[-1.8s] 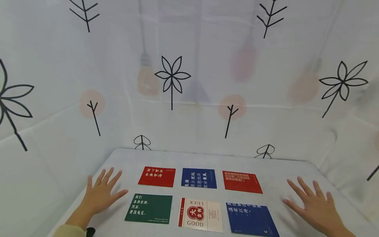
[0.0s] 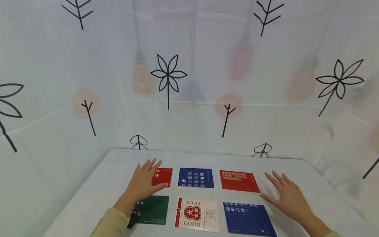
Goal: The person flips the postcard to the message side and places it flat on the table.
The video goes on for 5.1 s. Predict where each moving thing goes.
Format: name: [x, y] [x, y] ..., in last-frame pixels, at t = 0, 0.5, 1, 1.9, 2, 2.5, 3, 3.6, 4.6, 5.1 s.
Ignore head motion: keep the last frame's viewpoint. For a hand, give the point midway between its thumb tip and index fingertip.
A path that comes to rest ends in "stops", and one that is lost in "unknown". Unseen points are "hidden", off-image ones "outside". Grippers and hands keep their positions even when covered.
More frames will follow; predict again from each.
left hand: [168, 174] [179, 173] [188, 173] [204, 177] [205, 178] [212, 179] [222, 182] [231, 181] [233, 182] [230, 187]
right hand: [269, 186] [265, 185] [262, 184] [260, 185] [259, 185] [259, 186] [259, 185] [258, 183] [258, 185] [258, 187]

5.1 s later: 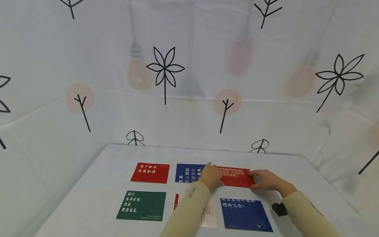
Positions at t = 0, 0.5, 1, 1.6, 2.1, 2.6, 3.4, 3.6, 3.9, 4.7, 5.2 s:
red postcard with boxed text and white back: [236, 177] [236, 177] [236, 177] [236, 178] [237, 177] [238, 176] [239, 169] stops
left hand: [227, 184] [226, 184] [225, 177] [226, 178] [226, 177] [227, 171] [227, 166] stops
right hand: [255, 183] [256, 185] [257, 181] [256, 180] [257, 178] [259, 174] [261, 171] stops

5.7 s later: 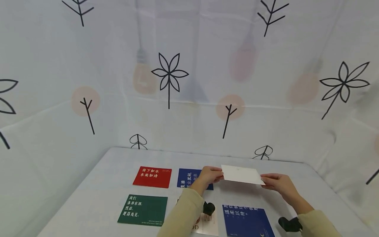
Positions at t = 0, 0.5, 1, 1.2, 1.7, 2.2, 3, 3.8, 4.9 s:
red postcard with boxed text and white back: [243, 174] [242, 175] [242, 175] [242, 177] [240, 178] [240, 180] [239, 183] stops
left hand: [229, 173] [229, 174] [229, 175] [228, 176] [227, 178] [227, 180] [228, 184] unknown
right hand: [268, 179] [268, 178] [267, 178] [267, 179] [265, 181] [264, 184] [263, 187] [264, 187] [267, 192]

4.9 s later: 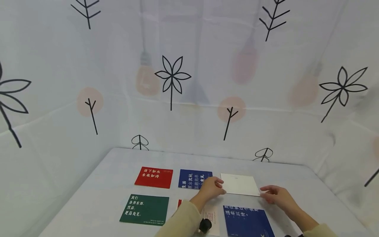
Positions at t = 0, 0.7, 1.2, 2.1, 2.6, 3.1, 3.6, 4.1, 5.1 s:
blue postcard with crescent moon and white back: [248, 223] [248, 223] [248, 223] [248, 223] [248, 223] [248, 222] [249, 214] [250, 208] [253, 211]
left hand: [231, 189] [233, 197] [234, 204] [232, 215] [232, 216] [233, 213] [233, 213] [235, 211] [234, 207]
right hand: [267, 193] [269, 199] [269, 206] [272, 220] [272, 221] [273, 218] [274, 217] [279, 214] [279, 215]

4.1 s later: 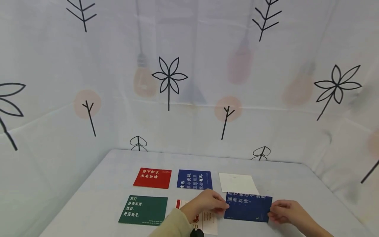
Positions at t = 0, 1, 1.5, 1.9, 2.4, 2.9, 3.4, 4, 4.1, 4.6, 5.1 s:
blue postcard with crescent moon and white back: [248, 207] [250, 209] [249, 212] [250, 214] [249, 217] [241, 217] stops
left hand: [233, 209] [232, 206] [231, 208] [232, 209] [231, 213] [232, 212] [230, 209] [221, 201] [220, 201] [210, 199] [200, 194]
right hand: [277, 211] [276, 213] [275, 213] [274, 214] [274, 217] [275, 217] [274, 214] [265, 209] [264, 208] [255, 205] [248, 201]

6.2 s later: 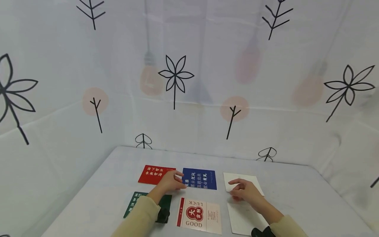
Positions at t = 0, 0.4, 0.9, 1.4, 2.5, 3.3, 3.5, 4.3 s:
left hand: [190, 182] [189, 180] [189, 177] [188, 178] [189, 177] [190, 174] [190, 171] [188, 170]
right hand: [235, 190] [229, 187] [224, 182] [222, 178] [220, 177] [220, 176] [221, 176] [222, 171]

